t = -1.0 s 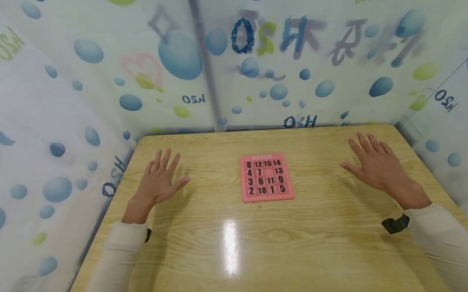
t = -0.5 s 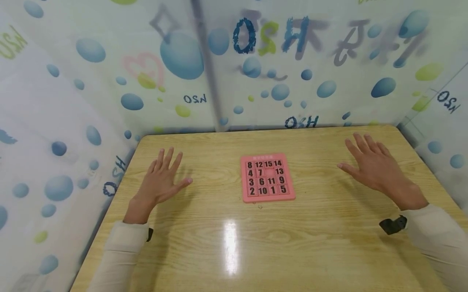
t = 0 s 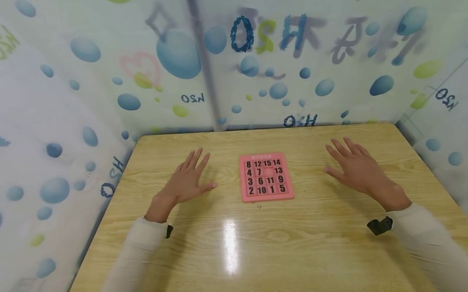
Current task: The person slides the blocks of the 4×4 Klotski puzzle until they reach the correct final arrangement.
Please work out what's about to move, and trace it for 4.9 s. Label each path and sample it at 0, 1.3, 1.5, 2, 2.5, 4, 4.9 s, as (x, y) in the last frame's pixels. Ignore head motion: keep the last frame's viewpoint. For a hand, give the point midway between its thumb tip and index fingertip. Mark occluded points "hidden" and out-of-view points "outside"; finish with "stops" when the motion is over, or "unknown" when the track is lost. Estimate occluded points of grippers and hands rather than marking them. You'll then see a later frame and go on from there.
left hand: (208, 169) (243, 180) unknown
right hand: (322, 158) (265, 177) (261, 179) (255, 181) (257, 183) (258, 191) (256, 190)

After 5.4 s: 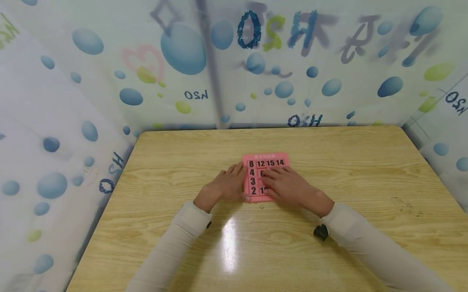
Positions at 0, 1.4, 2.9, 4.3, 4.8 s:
pink number 10 tile: (264, 191) (264, 190) (264, 183) stops
right hand: (258, 186) (261, 201) (260, 194) (260, 197) (259, 199)

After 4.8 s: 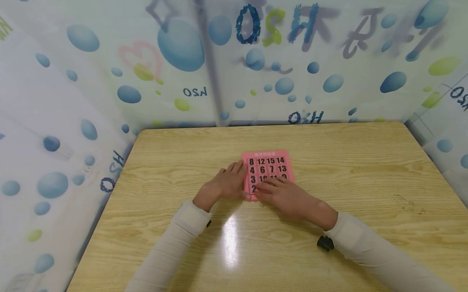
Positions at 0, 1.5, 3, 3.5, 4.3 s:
right hand: (259, 198) (266, 197) (259, 198) (266, 195) (275, 194)

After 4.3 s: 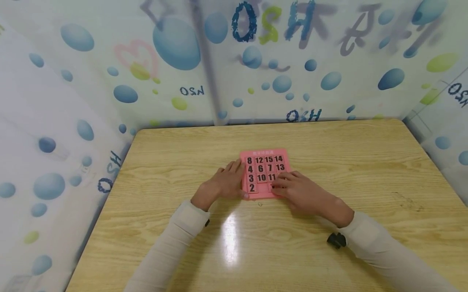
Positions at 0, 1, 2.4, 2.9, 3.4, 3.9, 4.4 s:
pink number 1 tile: (273, 187) (265, 187) stops
right hand: (273, 193) (263, 195) (279, 192) (276, 193) (272, 194) (282, 184) (281, 186)

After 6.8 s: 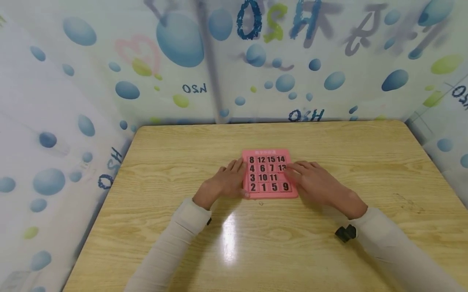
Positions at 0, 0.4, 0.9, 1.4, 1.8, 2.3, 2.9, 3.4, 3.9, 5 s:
pink number 13 tile: (282, 168) (282, 168) (283, 170) (284, 175) stops
right hand: (284, 180) (282, 176) (282, 179) (283, 183) (283, 186) (284, 179) (279, 168) stops

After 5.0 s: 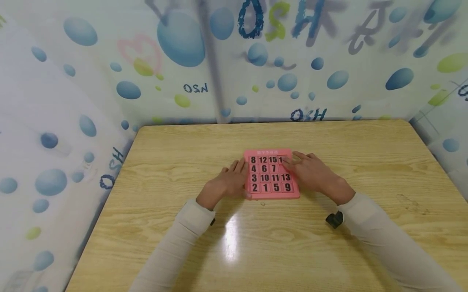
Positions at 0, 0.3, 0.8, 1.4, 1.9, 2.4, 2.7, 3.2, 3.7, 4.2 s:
pink number 15 tile: (273, 160) (273, 160) (273, 160) (273, 160) (273, 160) (275, 160) (278, 160) (282, 159) (282, 159) hidden
right hand: (283, 169) (282, 173) (284, 177) (279, 168) (268, 167) (270, 166) (275, 166) (278, 165) (277, 164) (262, 165)

